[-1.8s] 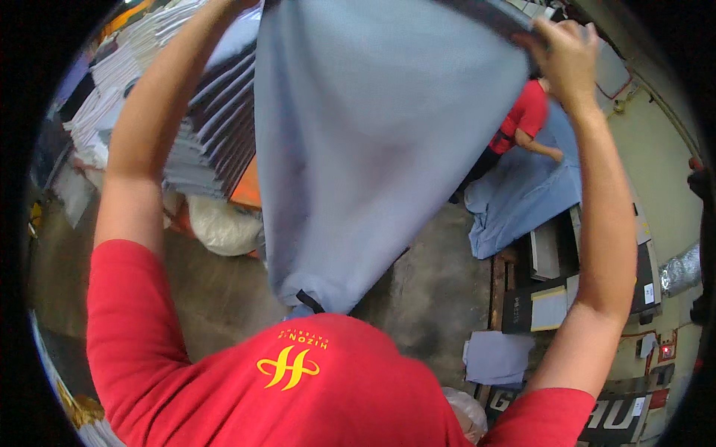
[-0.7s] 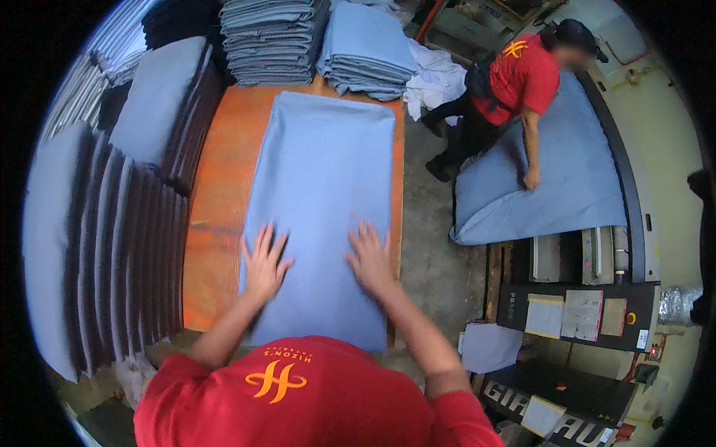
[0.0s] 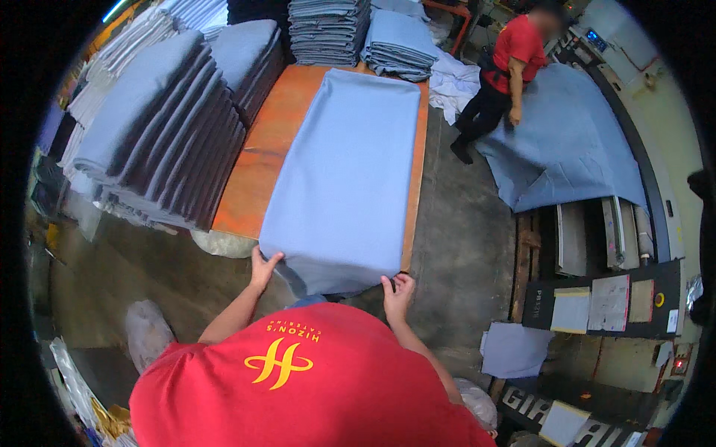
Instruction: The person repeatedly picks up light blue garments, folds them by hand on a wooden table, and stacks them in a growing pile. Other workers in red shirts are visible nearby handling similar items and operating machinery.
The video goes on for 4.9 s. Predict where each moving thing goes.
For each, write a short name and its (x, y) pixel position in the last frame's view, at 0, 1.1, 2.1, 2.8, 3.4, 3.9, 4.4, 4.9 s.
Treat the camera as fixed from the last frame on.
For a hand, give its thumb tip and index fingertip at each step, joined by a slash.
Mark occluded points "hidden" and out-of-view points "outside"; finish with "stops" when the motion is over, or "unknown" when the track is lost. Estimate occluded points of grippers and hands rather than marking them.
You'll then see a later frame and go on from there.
light blue cloth: (347, 184) (232, 168) (332, 143) (337, 180) (355, 181) (340, 180) (329, 114) (312, 114)

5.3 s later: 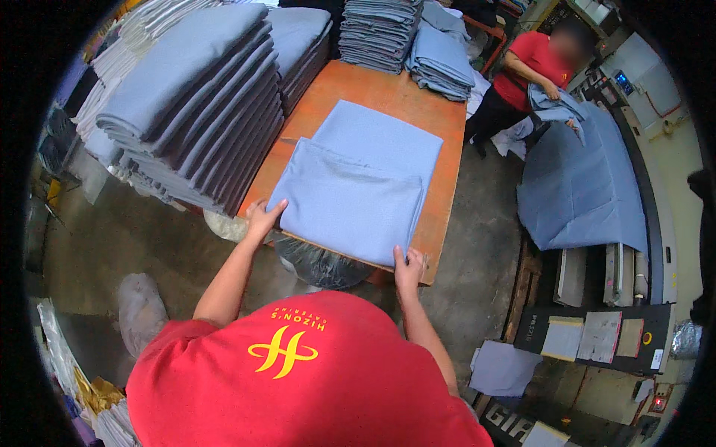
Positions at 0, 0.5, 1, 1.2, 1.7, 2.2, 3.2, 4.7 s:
light blue cloth: (358, 188) (357, 192) (357, 196) (354, 206) (361, 195) (365, 198) (366, 198) outside
left hand: (282, 203)/(272, 202) (279, 218)/(266, 221) (269, 240)/(264, 221) (260, 215)/(260, 197) (313, 170)/(304, 161) (315, 164)/(302, 157) (318, 173)/(324, 181) outside
right hand: (396, 250)/(403, 253) (397, 265)/(405, 270) (400, 283)/(410, 277) (421, 273)/(430, 262) (414, 227)/(414, 229) (411, 233)/(419, 240) (422, 200)/(436, 197) (433, 198)/(439, 193)

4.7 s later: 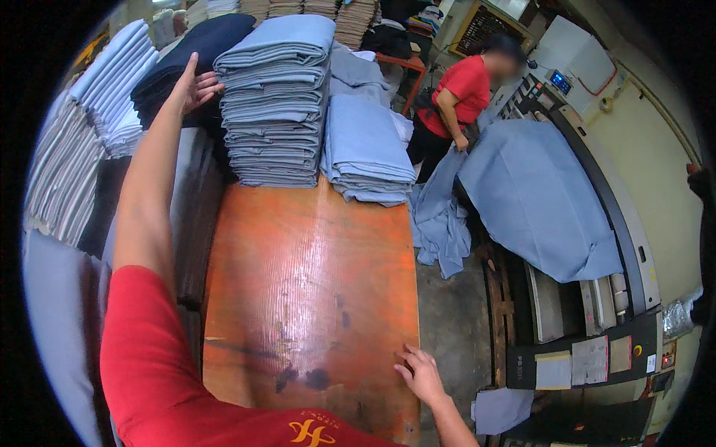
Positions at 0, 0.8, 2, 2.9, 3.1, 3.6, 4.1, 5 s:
light blue cloth: (537, 196) (537, 196) (537, 196) (537, 196) (537, 196) (537, 196) (537, 196) (520, 245)
left hand: (195, 55)/(214, 73) (167, 67)/(150, 88) (380, 415)/(386, 391) (398, 400)/(381, 382) (406, 396)/(386, 380) (429, 390)/(418, 379) (431, 356)/(417, 356) (463, 332)/(450, 337)
right hand: (398, 367)/(403, 355) (375, 376)/(378, 366) (416, 434)/(427, 422) outside outside (462, 434)/(457, 435) (496, 386)/(489, 388) (527, 291)/(523, 298)

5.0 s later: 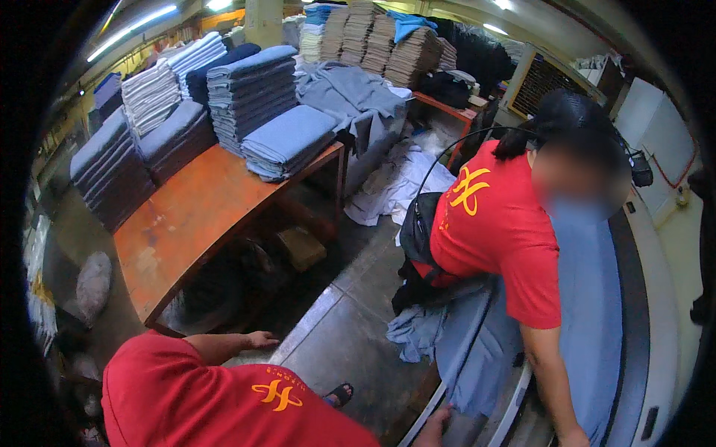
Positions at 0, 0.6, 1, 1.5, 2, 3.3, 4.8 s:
light blue cloth: (492, 346) (516, 313) (518, 334) (453, 326) (337, 336) (269, 424) (158, 408)
left hand: (278, 344)/(274, 343) (296, 375)/(294, 370) (369, 378)/(384, 360) (373, 364)/(377, 361) (300, 398)/(324, 402) (273, 440)/(277, 439) (247, 429)/outside
right hand: (452, 400)/(446, 408) (446, 376)/(449, 380) (397, 373)/(399, 373) (396, 410)/(401, 405) (326, 379)/(343, 380) outside outside

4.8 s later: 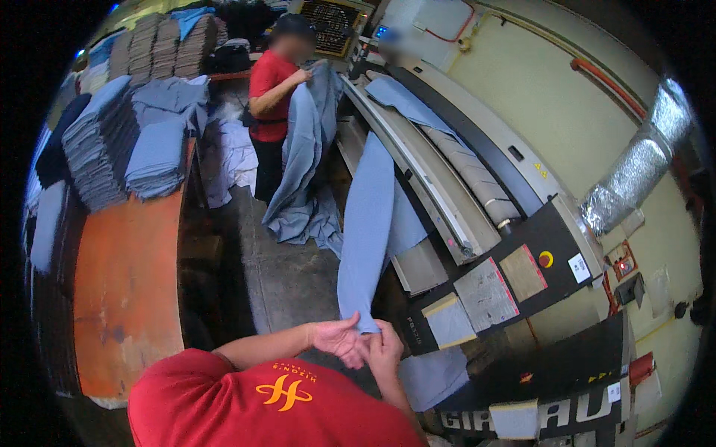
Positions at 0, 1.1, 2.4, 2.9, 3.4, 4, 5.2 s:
light blue cloth: (369, 223) (351, 251) (350, 328) (316, 328) (319, 333) (296, 358) (287, 369)
left hand: (354, 309)/(367, 342) (267, 267)/(273, 267) (265, 330)/(277, 330) (219, 329)/(208, 317) (226, 344)/(222, 334) (227, 355)/(221, 347) (229, 364)/(228, 353)
right hand: (377, 333)/(373, 323) (361, 360)/(360, 354) unknown

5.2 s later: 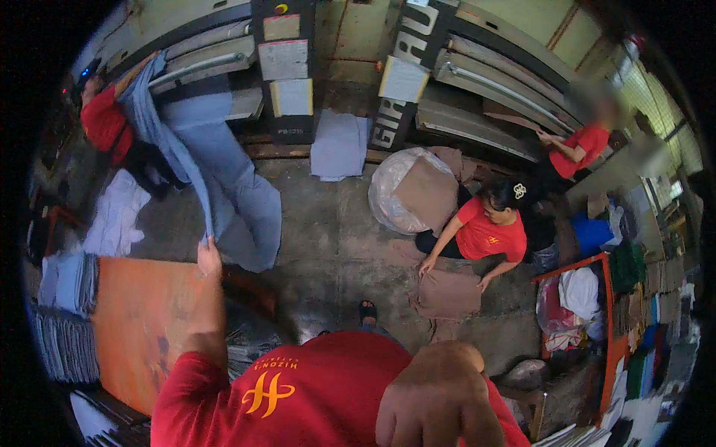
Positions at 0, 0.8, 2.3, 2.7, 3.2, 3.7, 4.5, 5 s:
light blue cloth: (229, 190) (207, 183) (262, 153) (272, 147) (271, 148) (284, 175) (298, 174) (304, 176)
left hand: (209, 237)/(205, 242) (269, 197)/(280, 204) (343, 171)/(346, 161) (349, 182)/(354, 175) (324, 192)/(325, 187) (255, 175)/(254, 172) (295, 164)/(294, 163) (300, 186)/(298, 183)
right hand: outside (312, 240)/(311, 212) (355, 198)/(356, 203) (367, 187)/(375, 178) (366, 195)/(369, 192) (397, 200)/(396, 197) (350, 230)/(339, 219) (350, 236)/(340, 231)

